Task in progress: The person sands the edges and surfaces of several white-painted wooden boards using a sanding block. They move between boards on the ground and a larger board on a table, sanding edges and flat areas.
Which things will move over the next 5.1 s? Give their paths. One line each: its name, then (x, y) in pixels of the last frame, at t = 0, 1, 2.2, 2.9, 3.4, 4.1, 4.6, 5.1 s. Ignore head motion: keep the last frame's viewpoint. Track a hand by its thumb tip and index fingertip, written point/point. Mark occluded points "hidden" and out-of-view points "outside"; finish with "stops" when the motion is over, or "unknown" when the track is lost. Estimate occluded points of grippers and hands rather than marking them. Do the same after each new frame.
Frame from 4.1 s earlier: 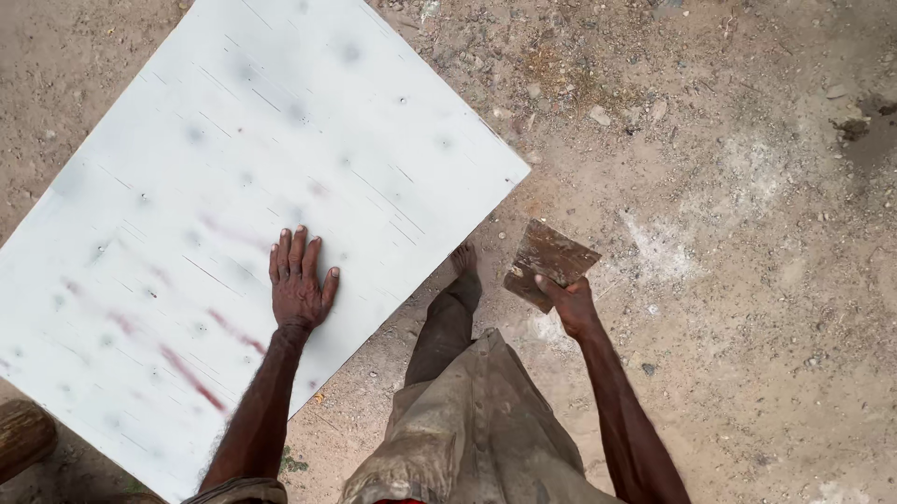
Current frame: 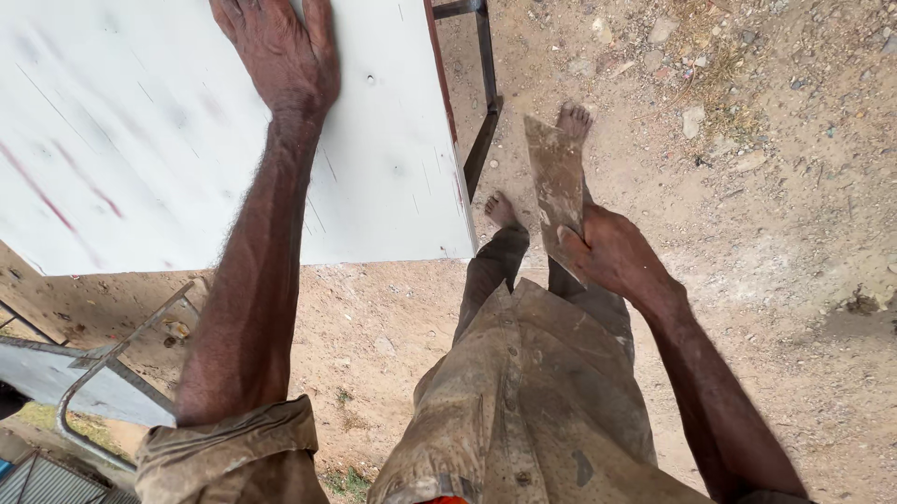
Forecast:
rusty rectangular metal scraper plate: (556, 189) outside hidden (708, 200) (530, 30) outside outside outside
left hand: outside (338, 6)/outside outside (385, 187)/(348, 149) (308, 260)/(287, 241) (177, 194)/(138, 178) (175, 198)/(132, 184) (132, 223)/(100, 206)
right hand: (559, 231)/(571, 227) outside unknown

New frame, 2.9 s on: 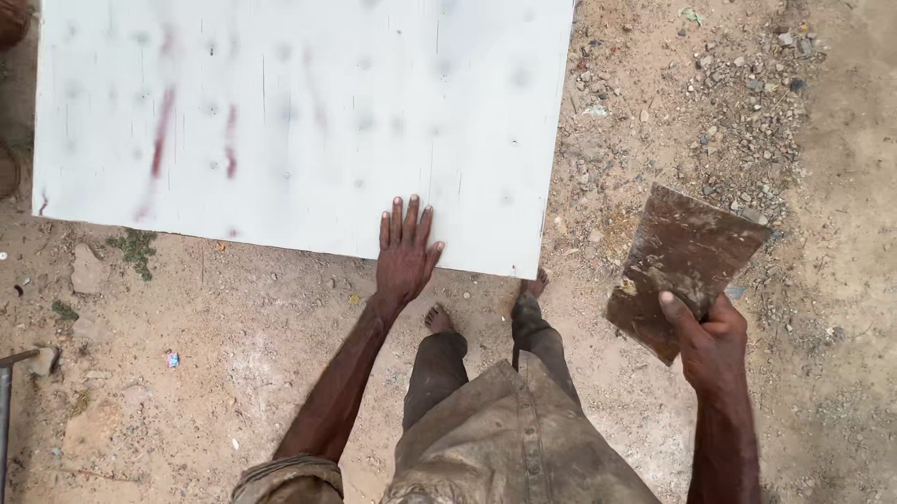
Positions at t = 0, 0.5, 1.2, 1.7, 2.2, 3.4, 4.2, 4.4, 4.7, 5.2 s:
rusty rectangular metal scraper plate: (684, 269) (604, 152) outside (563, 26) (519, 84) (395, 168) (541, 123) (184, 101) (405, 26) (152, 73)
left hand: (443, 242)/(430, 205) (323, 299)/(308, 277) (242, 199)/(213, 176) (241, 201)/(210, 176) (177, 207)/(154, 183) (91, 169)/(120, 190) (95, 158)/(123, 184) (92, 162)/(121, 187) (93, 166)/(116, 194) (80, 170)/(101, 195)
right hand: (659, 303)/(657, 294) (589, 182)/(592, 173) outside (532, 66)/(544, 55) (492, 130)/(505, 117) (388, 214)/(401, 201) (510, 152)/(525, 150) (233, 149)/(235, 128) (410, 81)/(419, 67) (235, 99)/(225, 74)

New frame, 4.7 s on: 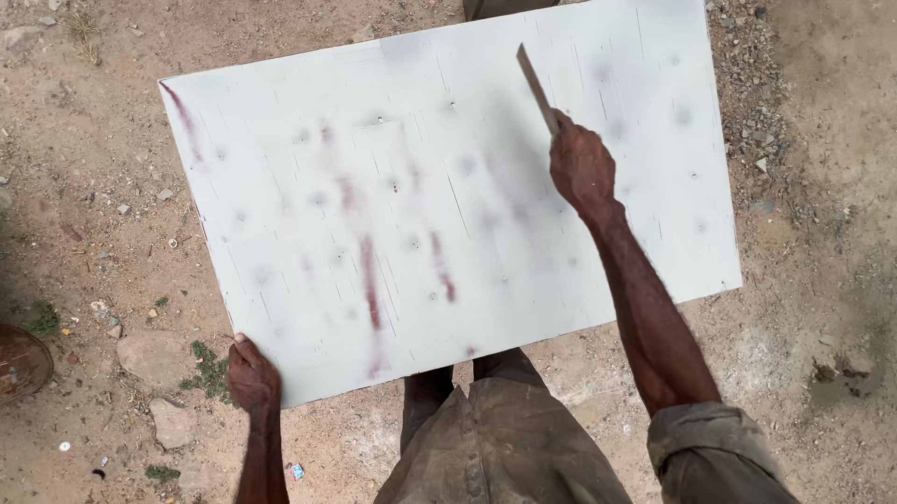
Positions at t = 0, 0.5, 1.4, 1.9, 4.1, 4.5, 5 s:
rusty rectangular metal scraper plate: (538, 92) (297, 221) (197, 103) (272, 206) (246, 185) (311, 314) (377, 361)
left hand: (237, 330)/(252, 345) (229, 340)/(240, 352) (281, 330)/(289, 333) (290, 310)/(302, 311) (251, 326)/(281, 305) (309, 426)/(321, 419) (326, 432)/(339, 425)
right hand: (558, 142)/(558, 126) (378, 214)/(357, 193) (227, 115)/(214, 101) (326, 218)/(291, 207) (273, 203)/(243, 204) (344, 303)/(326, 297) (411, 346)/(388, 345)

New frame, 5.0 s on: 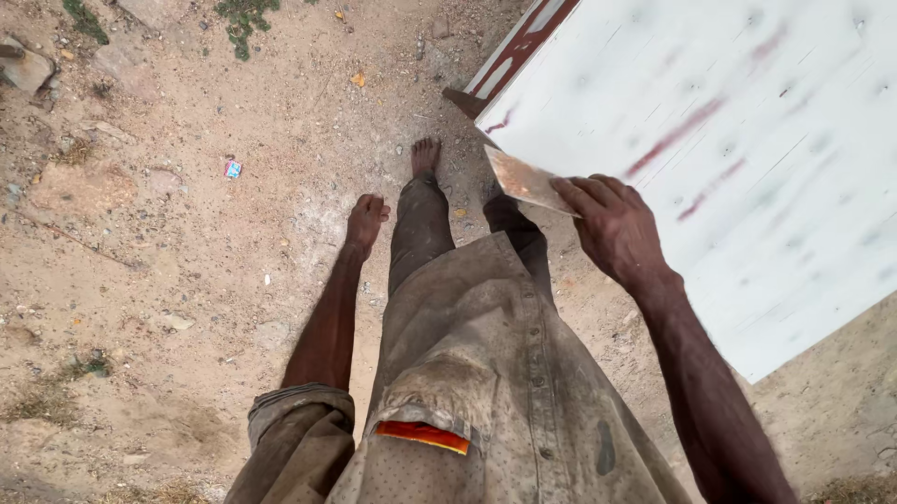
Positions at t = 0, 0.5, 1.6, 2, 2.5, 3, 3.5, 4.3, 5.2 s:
rusty rectangular metal scraper plate: (537, 185) (538, 234) (701, 331) (683, 315) (657, 333) (669, 337) (688, 372) (566, 149) (550, 198)
large white-painted tabletop board: (750, 126) (750, 126) (678, 207) (661, 204) (684, 204) (682, 203) (725, 185) stops
left hand: (385, 181)/(391, 188) (381, 188)/(386, 193) (454, 107)/(473, 99) (433, 97)/(456, 93) (426, 132)/(440, 125) (417, 134)/(429, 128) (431, 142)/(403, 124) (437, 142)/(438, 160) (464, 104)/(472, 120)
right hand: (583, 205)/(567, 184) (572, 233)/(559, 214) (689, 336)/(686, 326) (675, 320)/(671, 310) (654, 338)/(650, 327) (662, 336)/(658, 326) (667, 374)/(675, 369) (570, 151)/(570, 119) (553, 202)/(557, 171)

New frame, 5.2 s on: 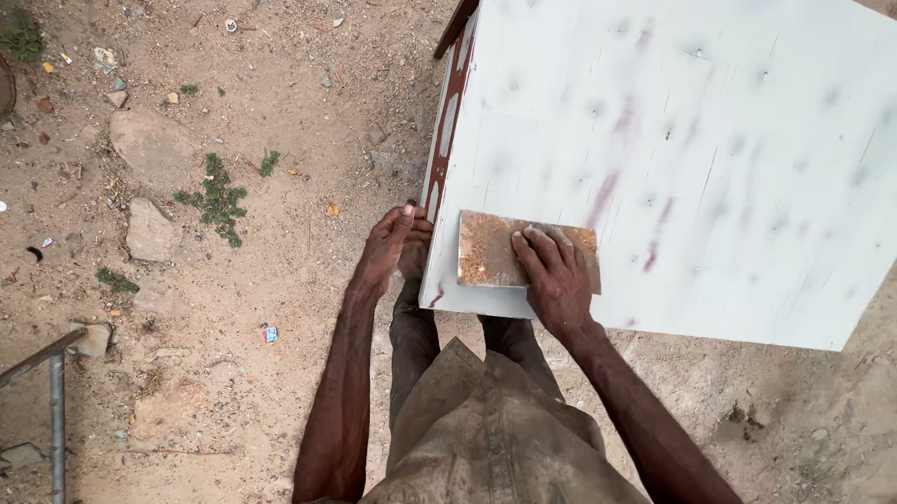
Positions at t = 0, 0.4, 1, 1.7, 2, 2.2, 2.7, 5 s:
rusty rectangular metal scraper plate: (528, 253) (609, 38) (646, 121) (664, 246) (790, 108) (779, 122) (832, 136) (739, 357)
left hand: (409, 214)/(427, 217) (438, 206)/(445, 205) (428, 204)/(434, 207) (408, 202)/(408, 211) (383, 201)/(372, 203) (409, 186)/(382, 173) (571, 151)/(557, 116) (550, 155)/(536, 115)
right hand: (534, 254)/(521, 228) (622, 59)/(607, 21) (657, 141)/(652, 116) (673, 256)/(673, 229) (787, 137)/(785, 106) (789, 153)/(784, 119) (836, 155)/(828, 139) (740, 355)/(746, 332)

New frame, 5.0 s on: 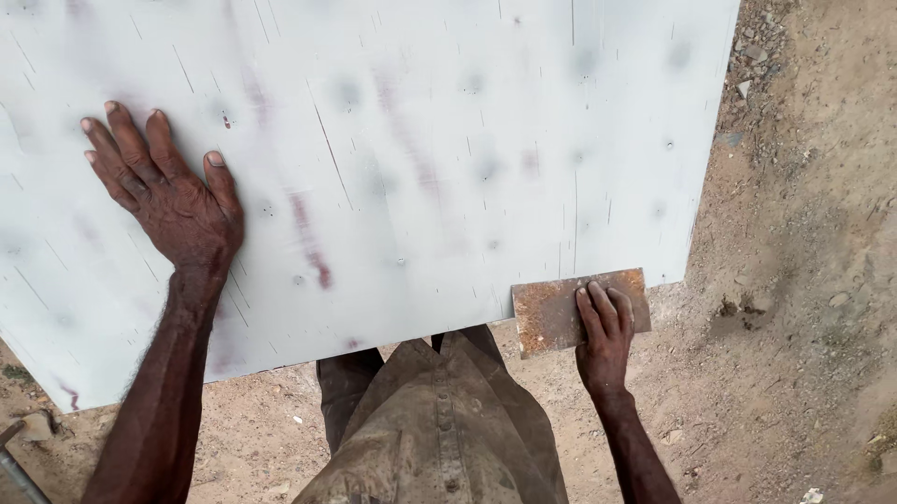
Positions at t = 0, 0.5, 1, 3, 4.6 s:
rusty rectangular metal scraper plate: (580, 311) (587, 171) hidden outside (24, 73)
left hand: (207, 161)/(155, 120) (217, 143)/(164, 108) (223, 144)/(166, 106) (78, 284)/(97, 280) (54, 315)/(119, 277)
right hand: (585, 306)/(580, 281) (592, 178)/(586, 150) outside outside (54, 69)/(9, 63)

